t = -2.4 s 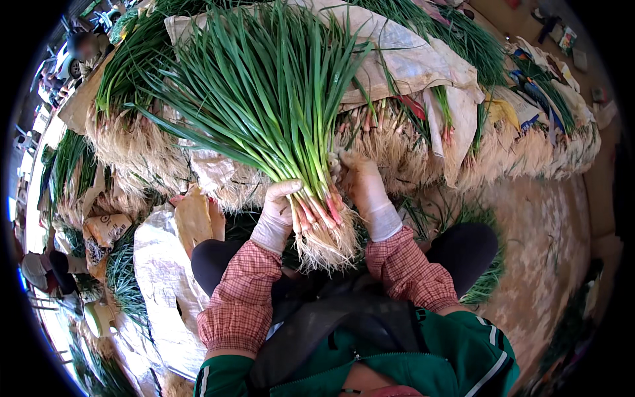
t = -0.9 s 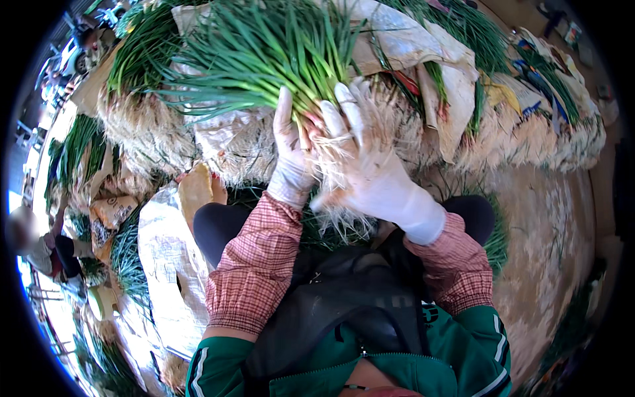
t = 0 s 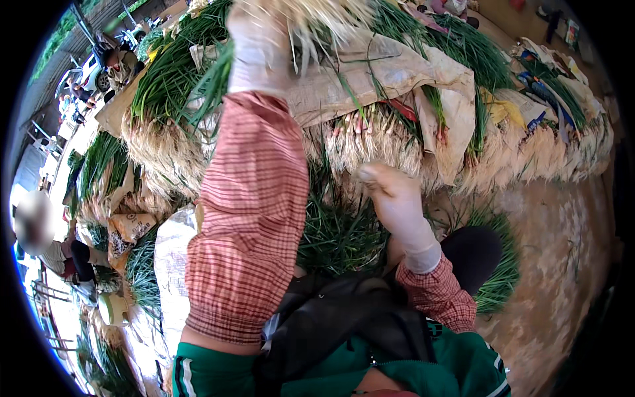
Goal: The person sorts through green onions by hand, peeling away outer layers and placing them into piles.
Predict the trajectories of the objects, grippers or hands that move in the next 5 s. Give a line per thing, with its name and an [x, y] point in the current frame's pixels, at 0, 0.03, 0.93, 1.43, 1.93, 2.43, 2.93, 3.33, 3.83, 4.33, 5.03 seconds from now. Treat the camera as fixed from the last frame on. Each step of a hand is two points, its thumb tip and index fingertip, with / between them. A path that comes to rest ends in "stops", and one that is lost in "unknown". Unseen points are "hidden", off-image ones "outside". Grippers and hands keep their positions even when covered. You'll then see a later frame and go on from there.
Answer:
large bunch of peeled green onions: [268, 25] [290, 21] [248, 37] [249, 39] [232, 57] [175, 92] [90, 145] [71, 234] [174, 303] [176, 308] [190, 288]
left hand: [270, 9]/[270, 21] [265, 9]/[265, 20] [193, 41]/[197, 45] [180, 29]/[186, 30] [147, 40]/[155, 34] [104, 90]/[113, 79] [50, 164]/[53, 147] [56, 267]/[54, 253] [208, 306]/[210, 296] [213, 311]/[214, 302] [234, 282]/[236, 276]
right hand: [368, 170]/[371, 144] [366, 171]/[370, 144] [276, 185]/[277, 181] [241, 92]/[247, 110] [295, 60]/[329, 19] [314, 197]/[323, 178] [310, 239]/[309, 232] [345, 242]/[346, 237] [363, 235]/[365, 231] [374, 237]/[369, 235] [393, 250]/[390, 246]

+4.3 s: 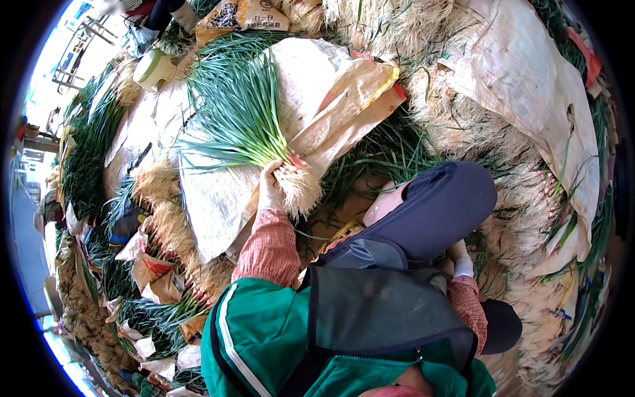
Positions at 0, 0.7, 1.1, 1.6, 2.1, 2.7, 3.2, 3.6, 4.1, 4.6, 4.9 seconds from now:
large bunch of peeled green onions: [253, 129] [290, 124] [293, 123] [285, 126] [275, 119] [390, 119] stops
beige woven sack: [526, 94] [526, 94] [526, 94] [526, 94] [526, 94] [546, 103] [579, 109] [605, 123] hidden hidden [350, 12]
left hand: [279, 162]/[288, 154] [326, 155]/[332, 151] [331, 157]/[337, 150] [312, 163]/[306, 158] [275, 144]/[263, 139] [493, 109]/[490, 105] [576, 140]/[573, 129] [600, 103]/[603, 112] unknown
right hand: [443, 238]/[441, 231] [440, 260]/[440, 255] [439, 264]/[439, 260] [439, 257]/[439, 253] [437, 225]/[438, 222] [577, 221]/[591, 210] [580, 168]/[582, 160] [531, 198]/[545, 179] [497, 217]/[499, 205] [555, 255]/[556, 255] [548, 251]/[547, 255]

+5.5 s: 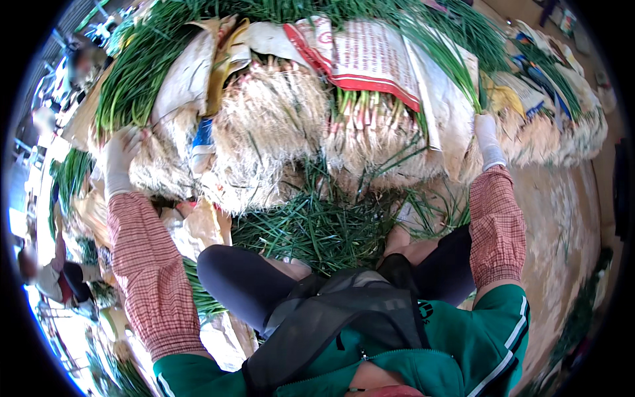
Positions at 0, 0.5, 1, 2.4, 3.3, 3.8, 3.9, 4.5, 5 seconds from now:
white sack with handwriting: [449, 99] [449, 99] [449, 99] [415, 91] [440, 83] stops
small bunch of green onions: [458, 74] [472, 65] [452, 80] [493, 108] [428, 69] [333, 58] [335, 56] [334, 55] [326, 54]
bunch of green onions: hidden hidden [478, 118] [478, 118] [478, 118] [466, 96] [467, 97] [482, 93] [501, 75]
left hand: [127, 126]/[134, 124] [258, 123]/[258, 113] [341, 140]/[346, 124] [394, 100]/[390, 101] [421, 77]/[421, 80] [323, 76]/[325, 78] [326, 77]/[327, 80] [329, 75]/[331, 79] [331, 76]/[334, 78]
right hand: [475, 113]/[476, 115] [467, 97]/[467, 98] [482, 151]/[478, 154] [493, 151]/[490, 146] [446, 120]/[436, 107] [463, 124]/[474, 122] [461, 125]/[472, 123] [487, 123]/[491, 122] [515, 94]/[509, 90]

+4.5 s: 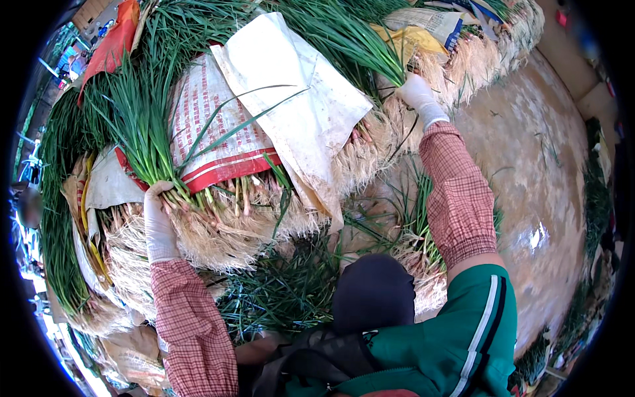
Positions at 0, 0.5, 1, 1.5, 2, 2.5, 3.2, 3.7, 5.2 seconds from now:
white sack with handwriting: [293, 99] [293, 99] [293, 99] [293, 99] [283, 88] [281, 97] [289, 105] stops
small bunch of green onions: [155, 159] [151, 160] [86, 159] [128, 190] [128, 190] [128, 190] [128, 190] [128, 190] hidden
bunch of green onions: [377, 55] [382, 25] [129, 100] [182, 163] [182, 163] [182, 163] [182, 163] [182, 163] hidden
bunch of green onions: hidden hidden hidden [354, 67] [354, 67] [354, 67] [376, 47] [330, 69] [136, 147]
left hand: [165, 182]/[169, 186] [169, 180]/[173, 180] [100, 180]/[105, 180] [184, 183]/[180, 148] [323, 130]/[340, 112] [306, 138]/[314, 130] [324, 82]/[338, 91] [328, 98]/[332, 96] [145, 224]/[153, 213]
right hand: [400, 90]/[406, 83] [415, 41]/[404, 40] [122, 104]/[127, 115] [377, 106]/[379, 89] [336, 139]/[330, 124] [371, 150]/[388, 117] [407, 74]/[414, 62] [382, 84]/[364, 89] [367, 126]/[367, 129]

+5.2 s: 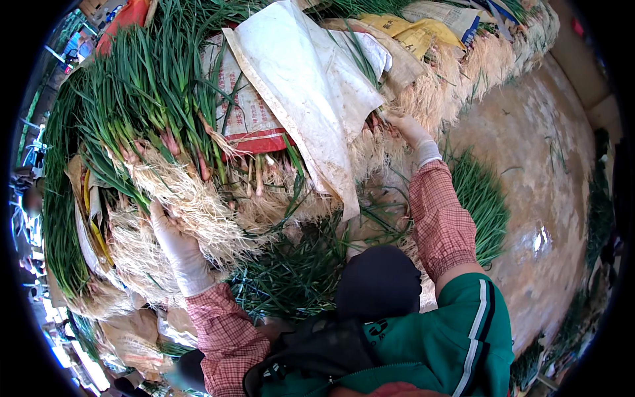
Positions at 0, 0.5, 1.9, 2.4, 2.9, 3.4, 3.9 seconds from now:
white sack with handwriting: [303, 89] [303, 89] [317, 57] [385, 70] [417, 71] stops
bunch of green onions: [375, 121] [377, 112] [409, 54] [464, 201] [534, 98] [148, 133] [153, 136]
left hand: [150, 203]/[158, 193] [158, 194]/[161, 191] [324, 109]/[328, 106] [398, 120]/[374, 100] [309, 166]/[324, 142] [115, 166]/[135, 138] [129, 177]/[133, 174]
right hand: [381, 112]/[380, 115] [374, 116]/[375, 106] [415, 67]/[401, 67] [477, 230]/[467, 210] [527, 131]/[515, 102] [175, 81]/[190, 88] [335, 71]/[316, 68]

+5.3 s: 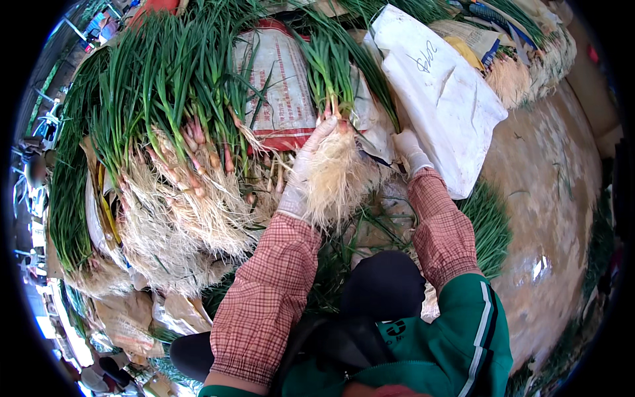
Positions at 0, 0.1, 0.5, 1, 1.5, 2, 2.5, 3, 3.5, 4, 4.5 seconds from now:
white sack with handwriting: [442, 99] [442, 99] [445, 95] [423, 124] stops
bunch of green onions: [331, 89] [334, 86] [171, 72] [104, 153] [120, 168] [176, 118] [152, 173] [164, 188] stops
thin bunch of green onions: [382, 94] [386, 96] [405, 84] outside hidden hidden hidden hidden hidden hidden hidden
single green onion: hidden hidden hidden hidden hidden hidden hidden [171, 208] [176, 227] [191, 227] [165, 236]
outer onion leaf: hidden hidden hidden hidden hidden hidden hidden hidden [202, 222] [178, 199] [236, 223]
left hand: [332, 121]/[338, 118] [331, 118]/[336, 111] [153, 133]/[173, 59] [112, 197]/[120, 174] [141, 208]/[126, 201] [239, 147]/[233, 140] [211, 247]/[206, 225] [193, 242]/[190, 218] [196, 254]/[207, 243] [216, 253]/[224, 254] [186, 258]/[192, 259]
right hand: [392, 132]/[399, 131] [391, 135]/[399, 134] [427, 116]/[432, 119] [415, 42]/[415, 45] [229, 246]/[189, 213] [307, 138]/[269, 120] [213, 195]/[209, 179] [244, 185]/[235, 154] [207, 258]/[215, 252] [189, 226]/[189, 218] [234, 244]/[234, 250]

